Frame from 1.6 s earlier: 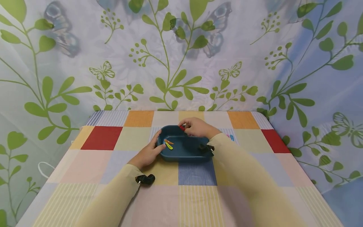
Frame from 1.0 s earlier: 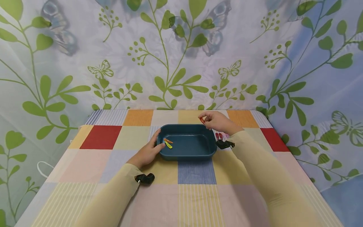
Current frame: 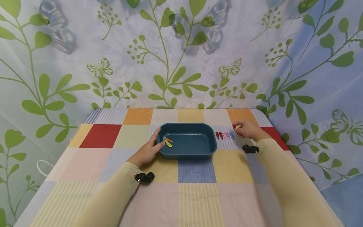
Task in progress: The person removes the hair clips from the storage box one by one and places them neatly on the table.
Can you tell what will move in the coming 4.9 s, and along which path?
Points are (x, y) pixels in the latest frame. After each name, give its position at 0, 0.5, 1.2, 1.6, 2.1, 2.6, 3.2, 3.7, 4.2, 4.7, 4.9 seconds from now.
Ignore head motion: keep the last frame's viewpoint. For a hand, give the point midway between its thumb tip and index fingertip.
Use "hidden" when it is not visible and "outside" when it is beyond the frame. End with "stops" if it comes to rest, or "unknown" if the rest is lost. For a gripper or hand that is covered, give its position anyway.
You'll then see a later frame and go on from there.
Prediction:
red hair clip: (234, 128) (235, 133) (235, 134) stops
right hand: (237, 129) (238, 134) (237, 135) (238, 135) (239, 137) (239, 136) (239, 136) (225, 123) (183, 131) (170, 137) (169, 139)

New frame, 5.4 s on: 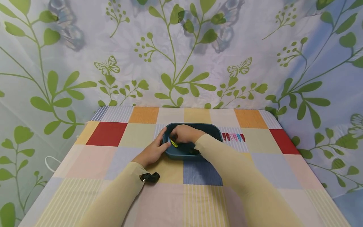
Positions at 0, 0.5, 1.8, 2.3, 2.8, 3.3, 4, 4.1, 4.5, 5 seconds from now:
orange hair clip: hidden hidden (179, 133) (183, 131) (184, 130) (185, 129) (186, 130) (187, 130) (190, 127) (198, 125)
right hand: (175, 141) (173, 140) (180, 133) (185, 131) (186, 130) (187, 130) (187, 130) (188, 130) (192, 127) (200, 125)

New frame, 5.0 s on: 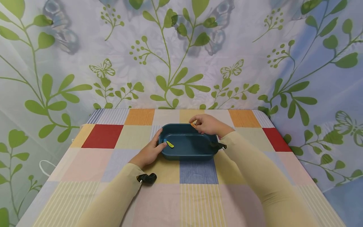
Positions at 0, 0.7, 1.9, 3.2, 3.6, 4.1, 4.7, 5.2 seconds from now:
orange hair clip: (193, 125) (222, 120) (240, 135) stops
right hand: (195, 125) (224, 121) (244, 136) stops

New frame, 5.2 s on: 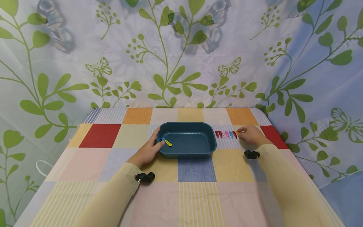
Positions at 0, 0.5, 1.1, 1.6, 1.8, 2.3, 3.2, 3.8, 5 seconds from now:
right hand: (241, 134) (242, 134) (242, 135) (242, 135) (242, 135) (242, 131) (185, 130) (170, 138) (169, 144)

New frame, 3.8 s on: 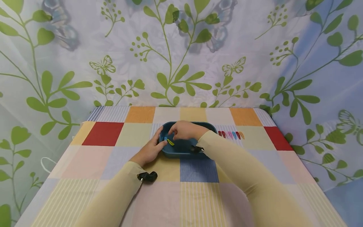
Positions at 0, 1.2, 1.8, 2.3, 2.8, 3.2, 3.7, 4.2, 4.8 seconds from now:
yellow hair clip: (171, 143) (169, 143) (169, 143) (169, 142) (169, 142) (170, 138) (176, 131) (197, 124) (224, 117)
right hand: (173, 137) (172, 144) (172, 144) (172, 143) (172, 143) (172, 140) (178, 132) (198, 123) (227, 116)

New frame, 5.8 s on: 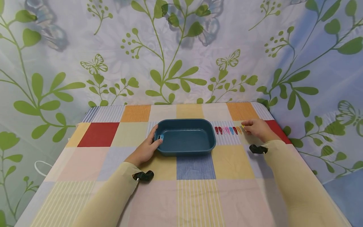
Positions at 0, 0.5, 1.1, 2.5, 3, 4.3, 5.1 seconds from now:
right hand: (246, 127) (246, 128) (245, 129) (244, 124) (187, 123) (164, 139) (165, 137)

